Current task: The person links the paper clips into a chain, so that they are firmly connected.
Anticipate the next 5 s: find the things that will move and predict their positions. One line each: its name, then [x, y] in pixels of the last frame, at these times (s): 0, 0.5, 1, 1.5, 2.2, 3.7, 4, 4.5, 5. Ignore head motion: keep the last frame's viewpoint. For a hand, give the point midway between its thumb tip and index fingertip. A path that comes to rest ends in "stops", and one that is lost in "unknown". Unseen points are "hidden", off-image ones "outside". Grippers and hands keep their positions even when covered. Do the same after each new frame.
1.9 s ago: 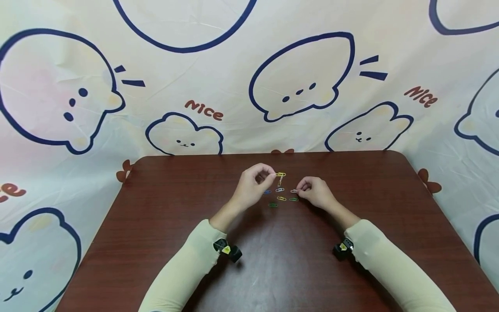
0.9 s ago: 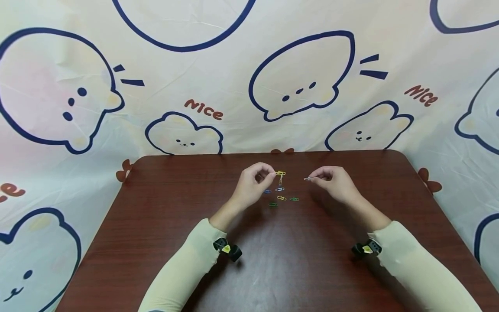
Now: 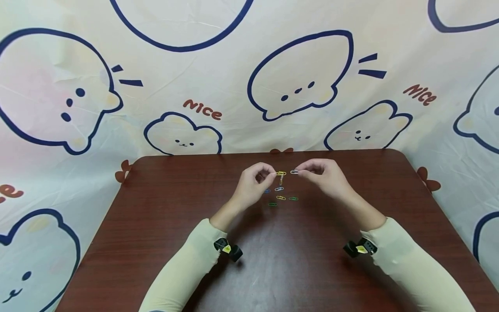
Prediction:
white paper clip: [295, 172] [284, 171] [284, 172] [285, 173] [289, 174] [280, 171] stops
right hand: [292, 172] [282, 170] [282, 172] [283, 173] [287, 173] [279, 172] [284, 173] [292, 187] [292, 196]

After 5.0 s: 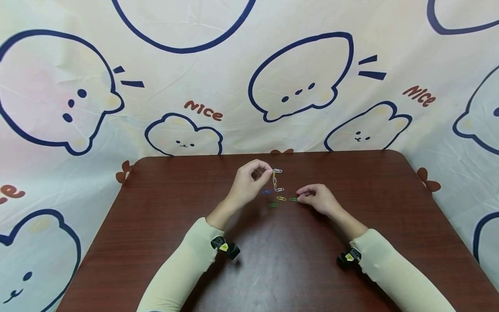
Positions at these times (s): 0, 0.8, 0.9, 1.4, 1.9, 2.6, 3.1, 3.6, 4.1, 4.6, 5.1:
green paper clip: [293, 199] [293, 199] [292, 199] [292, 199] [292, 198] [299, 188] [302, 179] [296, 173] [286, 171] stops
right hand: [292, 196] [289, 199] [288, 200] [288, 200] [289, 199] [298, 188] [301, 179] [295, 173] [285, 170] stops

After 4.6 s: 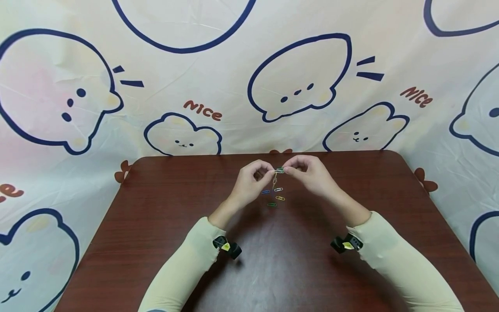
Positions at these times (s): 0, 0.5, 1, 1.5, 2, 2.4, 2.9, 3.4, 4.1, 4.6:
paper clip chain: [275, 180] [274, 181] [273, 180] [279, 181] [279, 181] [275, 180] [266, 181] [255, 185] [249, 186] [250, 188]
green paper clip: [281, 169] [282, 170] [284, 169] [283, 167] [282, 168] [276, 168] [268, 171] [257, 175] [250, 177] [252, 177]
left hand: [269, 172] [269, 172] [267, 172] [269, 175] [272, 171] [269, 170] [258, 172] [247, 176] [240, 179] [242, 178]
right hand: [279, 169] [281, 170] [283, 168] [282, 167] [280, 168] [275, 169] [283, 175] [286, 194] [280, 199] [276, 199]

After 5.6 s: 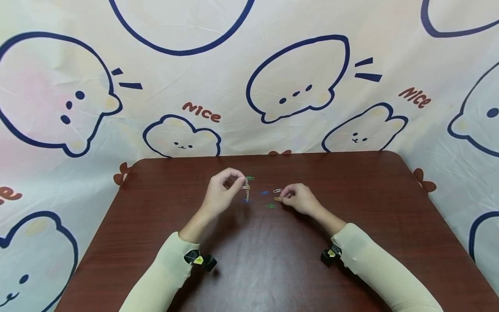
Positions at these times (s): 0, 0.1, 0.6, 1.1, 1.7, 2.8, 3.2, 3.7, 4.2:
paper clip chain: [248, 189] [246, 189] [248, 189] [251, 188] [254, 187] [253, 186] [251, 187] [261, 192] [257, 190]
green paper clip: [250, 178] [250, 178] [251, 177] [253, 176] [255, 176] [254, 176] [254, 176] [261, 180] [257, 181]
yellow paper clip: [278, 198] [279, 197] [280, 186] [276, 181] [259, 176] stops
right hand: [276, 200] [276, 197] [279, 186] [274, 181] [257, 175] [259, 176] [259, 174] [259, 174] [255, 175]

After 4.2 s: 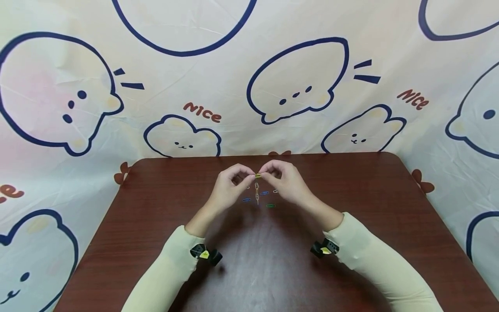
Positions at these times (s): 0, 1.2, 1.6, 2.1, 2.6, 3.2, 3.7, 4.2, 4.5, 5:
paper clip chain: [257, 190] [244, 192] stops
yellow paper clip: [258, 175] [247, 178] stops
white paper clip: [276, 192] [276, 192] [276, 192] [276, 192] [276, 192] [276, 192] [276, 192] [279, 189] [279, 187] [273, 179]
left hand: [250, 176] [237, 177] stops
right hand: [255, 174] [276, 174] [283, 181] [280, 187] [275, 189] [271, 191] [272, 192] [275, 189] [276, 187] [271, 180]

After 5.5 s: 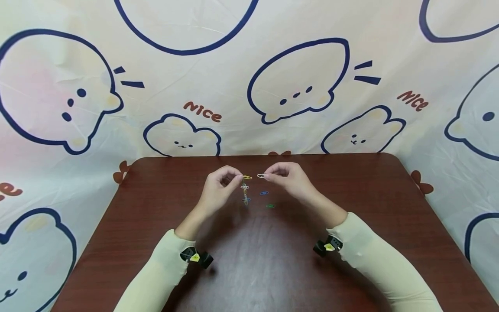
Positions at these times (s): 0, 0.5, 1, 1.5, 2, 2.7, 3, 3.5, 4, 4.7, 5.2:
paper clip chain: [245, 192] [246, 190] [246, 190] [246, 190] [247, 193] [247, 196] [248, 195] [241, 197] [234, 197] stops
yellow paper clip: [247, 177] [247, 176] [247, 177] [248, 176] [249, 181] [248, 184] [247, 184] [238, 185] [231, 186] stops
white paper clip: [261, 175] [250, 175] [254, 177] [255, 175] [253, 177] [250, 179] [249, 178] [241, 180] [234, 182] stops
left hand: [237, 177] [238, 177] [238, 177] [238, 177] [240, 181] [243, 180] [240, 179] [231, 179] [224, 182] stops
right hand: [259, 176] [247, 177] [252, 177] [253, 175] [251, 177] [248, 179] [247, 179] [262, 184] [271, 195] [268, 204] [265, 206]

